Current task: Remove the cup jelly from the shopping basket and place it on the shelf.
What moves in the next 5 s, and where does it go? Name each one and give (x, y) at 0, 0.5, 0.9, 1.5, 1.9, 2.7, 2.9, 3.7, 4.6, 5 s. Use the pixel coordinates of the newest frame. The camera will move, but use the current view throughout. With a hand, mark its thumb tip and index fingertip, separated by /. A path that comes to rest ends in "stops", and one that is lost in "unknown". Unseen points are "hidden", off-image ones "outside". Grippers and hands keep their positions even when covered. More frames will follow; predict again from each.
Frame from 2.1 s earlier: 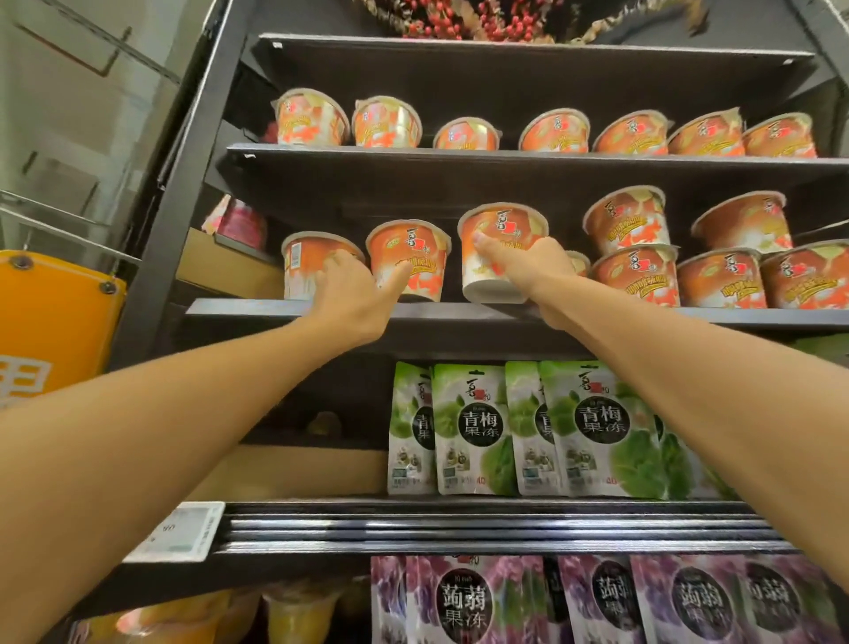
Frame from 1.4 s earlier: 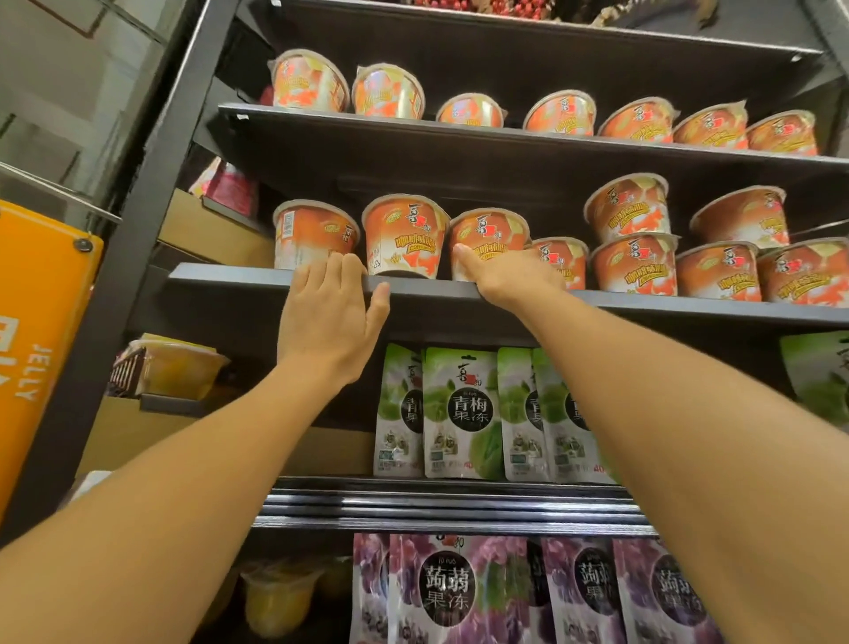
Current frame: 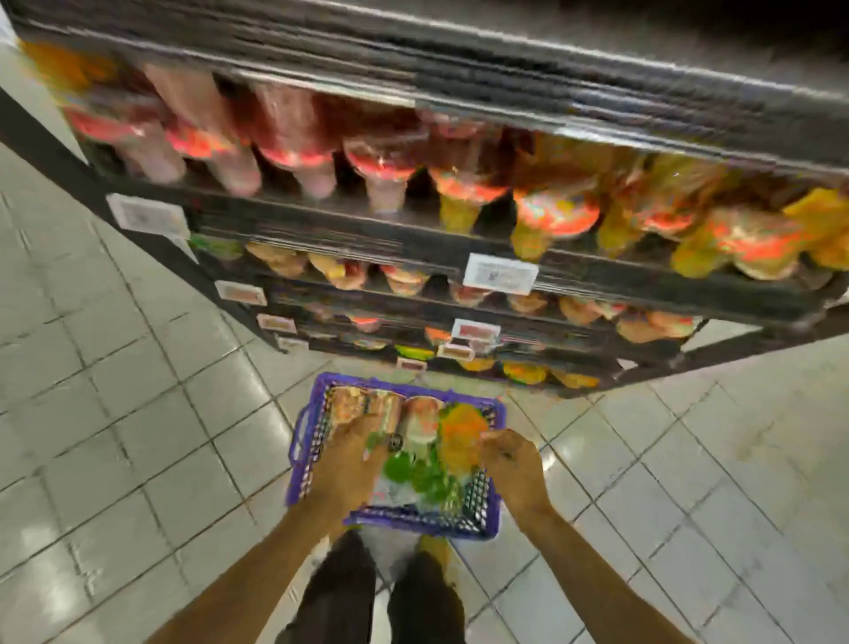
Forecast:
orange jelly cup: (385, 408) (385, 408) (387, 403) (376, 409) (302, 369) hidden hidden hidden hidden hidden
orange jelly cup: (423, 418) (423, 418) (421, 410) (424, 409) (438, 355) hidden hidden hidden hidden hidden
left hand: (383, 449)/(382, 432) (384, 424)/(373, 411) (397, 406)/(372, 409) (385, 414)/(377, 402) (316, 414)/(320, 347) unknown
right hand: (482, 452)/(472, 448) (427, 423)/(433, 424) (404, 416)/(440, 410) (406, 413)/(439, 394) (394, 378)/(452, 318) unknown

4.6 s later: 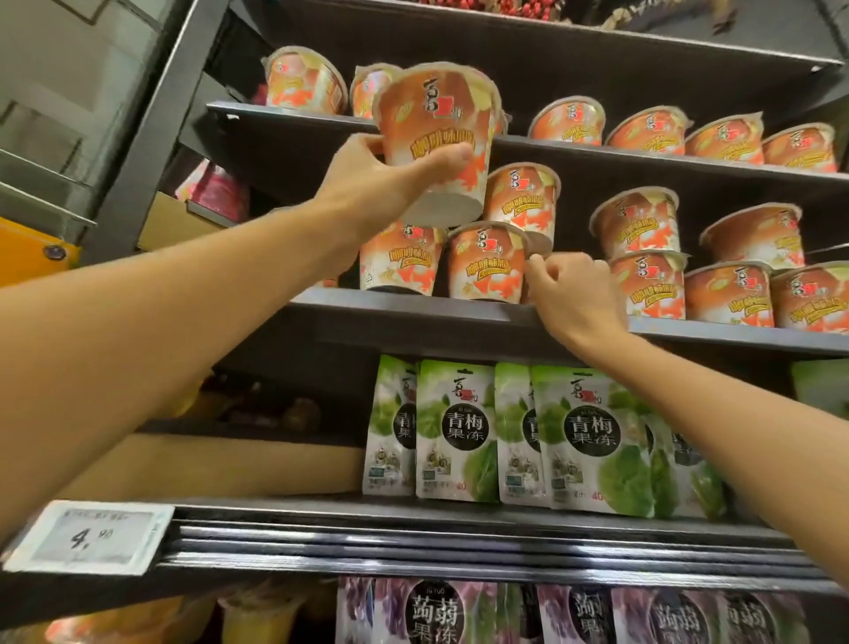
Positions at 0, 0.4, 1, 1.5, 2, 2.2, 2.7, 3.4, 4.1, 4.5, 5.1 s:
orange jelly cup: (439, 142) (460, 161) (434, 183) stops
left hand: (473, 152)/(418, 142) (498, 161)/(431, 155) (461, 175)/(409, 206) (410, 240)/(410, 253) outside outside unknown
right hand: (537, 252)/(543, 294) (538, 280)/(541, 309) (537, 283)/(541, 313) (545, 309)/(531, 311) outside outside unknown

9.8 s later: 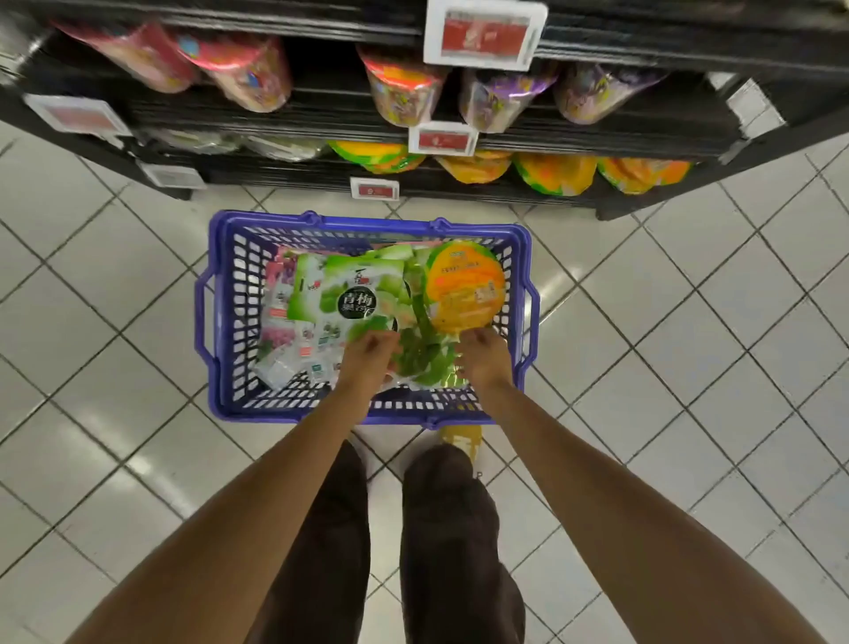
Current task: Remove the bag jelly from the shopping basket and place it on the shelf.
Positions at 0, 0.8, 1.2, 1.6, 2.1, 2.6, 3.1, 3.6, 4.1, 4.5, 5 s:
round mango jelly pack: (464, 284) (458, 300) (448, 292) (449, 288) (468, 284) (521, 223) (561, 208) (572, 169) stops
left hand: (391, 338)/(397, 338) (430, 332)/(428, 332) (442, 283)/(419, 272) (441, 281)/(425, 271) (451, 268)/(436, 264) (506, 216)/(502, 204) (549, 198)/(527, 192) (538, 193)/(527, 177) (472, 258)/(476, 248) (445, 272)/(429, 256) (450, 273)/(448, 269)
right hand: (464, 334)/(455, 340) (469, 320)/(472, 314) (454, 284)/(472, 278) (458, 283)/(463, 266) (478, 274)/(483, 261) (543, 225)/(543, 209) (587, 212)/(585, 211) (586, 182)/(578, 177) (535, 245)/(538, 232) (448, 295)/(472, 252) (448, 296)/(468, 268)

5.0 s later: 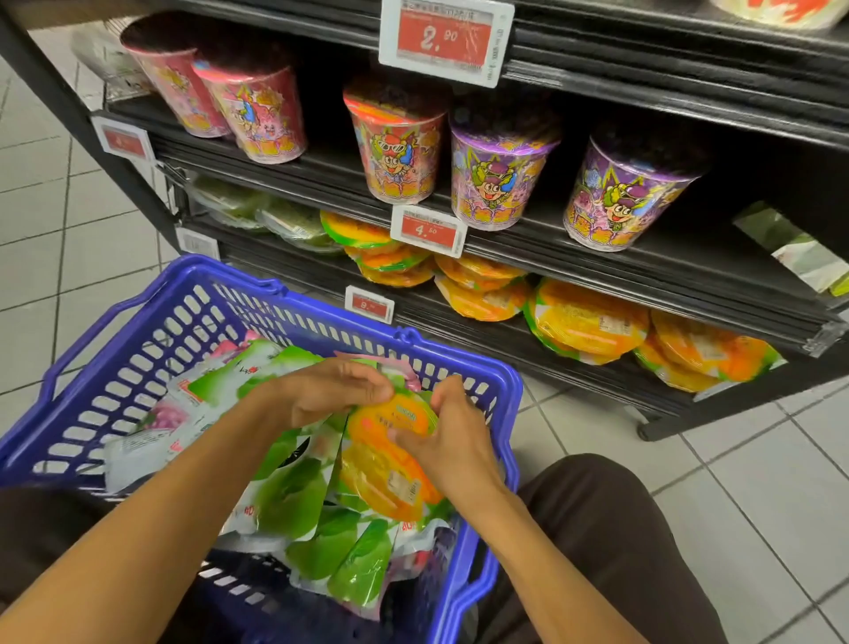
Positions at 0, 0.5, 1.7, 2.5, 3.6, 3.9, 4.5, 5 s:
round mango jelly pack: (394, 454) (485, 359) (610, 313) (620, 318) (620, 318) hidden hidden hidden
green plum jelly bag: (265, 432) (265, 432) (265, 432) (265, 432) (50, 348) hidden hidden hidden
green plum jelly bag: hidden hidden hidden (329, 440) (267, 416) hidden hidden hidden
left hand: (397, 389)/(402, 391) (460, 360)/(459, 343) (542, 323)/(539, 292) (281, 355)/(289, 348) outside/(77, 333) unknown
right hand: (388, 427)/(427, 397) (532, 354)/(537, 335) (613, 331)/(660, 325) (349, 411)/(345, 405) (108, 490)/(219, 453) unknown

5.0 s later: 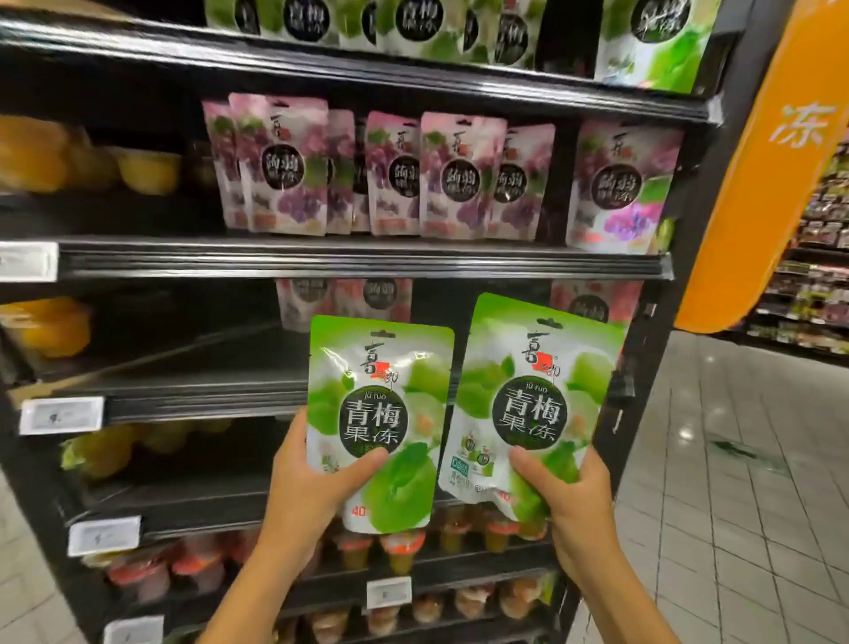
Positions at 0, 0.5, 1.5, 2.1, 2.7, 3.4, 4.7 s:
green plum jelly bag: (375, 422) (460, 247) (572, 12) (578, 8) (599, 7) (598, 3) (591, 18)
green plum jelly bag: (531, 409) (600, 231) (634, 11) (641, 16) outside stops
left hand: (386, 461)/(350, 407) (468, 278)/(433, 240) (588, 23)/(539, 13) (594, 9)/(551, 7) (607, 4)/(563, 17) (574, 67)/(580, 41) (507, 182)/(524, 165)
right hand: (511, 460)/(529, 421) (592, 254)/(632, 220) (610, 16)/outside (620, 63)/(662, 41) (608, 19)/(616, 51) (585, 38)/(625, 10) (583, 116)/(592, 102)

